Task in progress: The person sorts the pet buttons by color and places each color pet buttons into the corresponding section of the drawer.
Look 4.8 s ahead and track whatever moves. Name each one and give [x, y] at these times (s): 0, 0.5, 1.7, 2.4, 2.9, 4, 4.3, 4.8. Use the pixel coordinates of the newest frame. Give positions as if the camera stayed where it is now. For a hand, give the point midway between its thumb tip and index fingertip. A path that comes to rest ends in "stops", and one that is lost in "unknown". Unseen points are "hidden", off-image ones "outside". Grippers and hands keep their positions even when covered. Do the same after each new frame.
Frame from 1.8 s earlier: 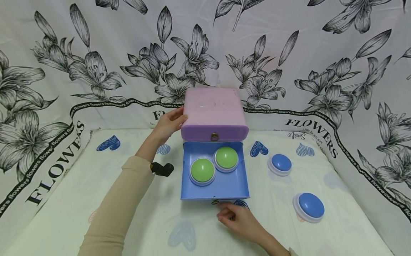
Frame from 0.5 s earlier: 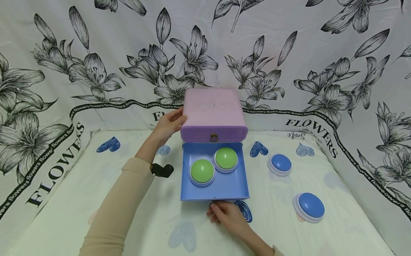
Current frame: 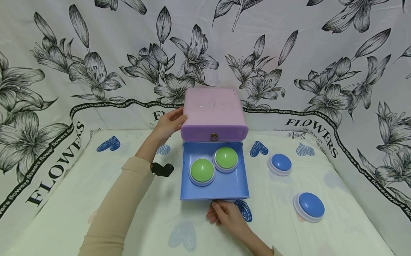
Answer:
blue plastic drawer: [215, 175] [213, 173] [213, 164] [213, 158] [213, 153] [212, 148] stops
right hand: [206, 210] [205, 206] [203, 186] [203, 172] [205, 163] [204, 156] stops

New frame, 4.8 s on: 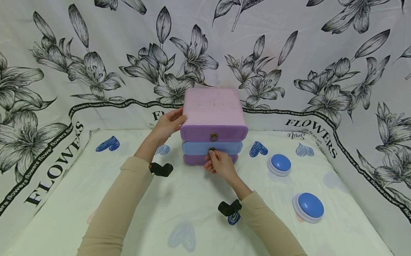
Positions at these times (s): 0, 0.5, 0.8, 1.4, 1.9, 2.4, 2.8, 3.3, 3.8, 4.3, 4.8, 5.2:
right hand: [203, 156] [202, 155] [203, 155] [204, 156] [210, 162] [208, 165] [204, 166] [203, 165] [202, 166] [202, 168] [203, 172] [204, 176]

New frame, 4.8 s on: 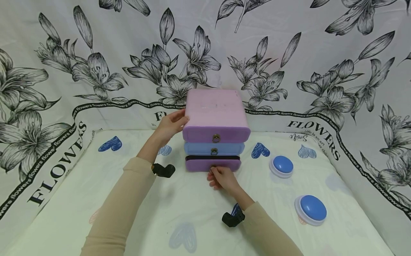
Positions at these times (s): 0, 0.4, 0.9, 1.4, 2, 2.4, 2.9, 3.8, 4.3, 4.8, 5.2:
purple plastic drawer: [213, 164] [213, 166] [213, 169] [213, 171] [213, 176] [213, 178] [213, 180] stops
right hand: [205, 173] [205, 177] [205, 184] [206, 188] [206, 197] [206, 203] [206, 209] [206, 213] [210, 215] [222, 212] [250, 196]

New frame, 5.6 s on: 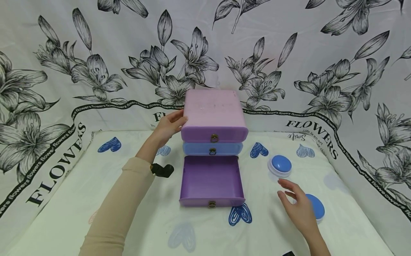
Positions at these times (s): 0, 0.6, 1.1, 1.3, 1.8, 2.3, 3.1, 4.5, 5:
blue pet button: [312, 208] [312, 208] [309, 208] [308, 208] [305, 201] [292, 188] [252, 172] [202, 176] [200, 178]
right hand: [275, 186] [305, 193] [309, 201] [308, 204] [304, 198] [289, 184] [247, 170] [194, 174] [191, 176]

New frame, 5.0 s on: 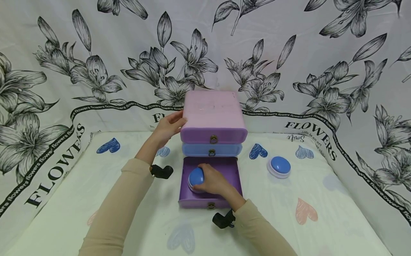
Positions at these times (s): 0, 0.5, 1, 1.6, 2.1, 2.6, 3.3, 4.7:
blue pet button: [279, 166] [279, 166] [279, 166] [279, 166] [279, 166] [279, 166] [278, 166] [235, 171]
right hand: [190, 177] [191, 178] [195, 173] [217, 166] [246, 157] [272, 156] [275, 163] [229, 168]

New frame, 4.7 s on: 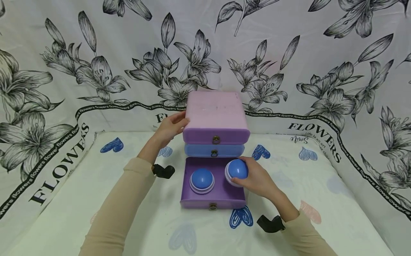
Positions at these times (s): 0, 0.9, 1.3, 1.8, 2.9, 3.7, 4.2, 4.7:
blue pet button: [237, 171] [226, 176] [225, 177] [225, 179] [224, 175] stops
right hand: [232, 169] [217, 175] [217, 176] [214, 177] [209, 221] [212, 216] [204, 217] [204, 213]

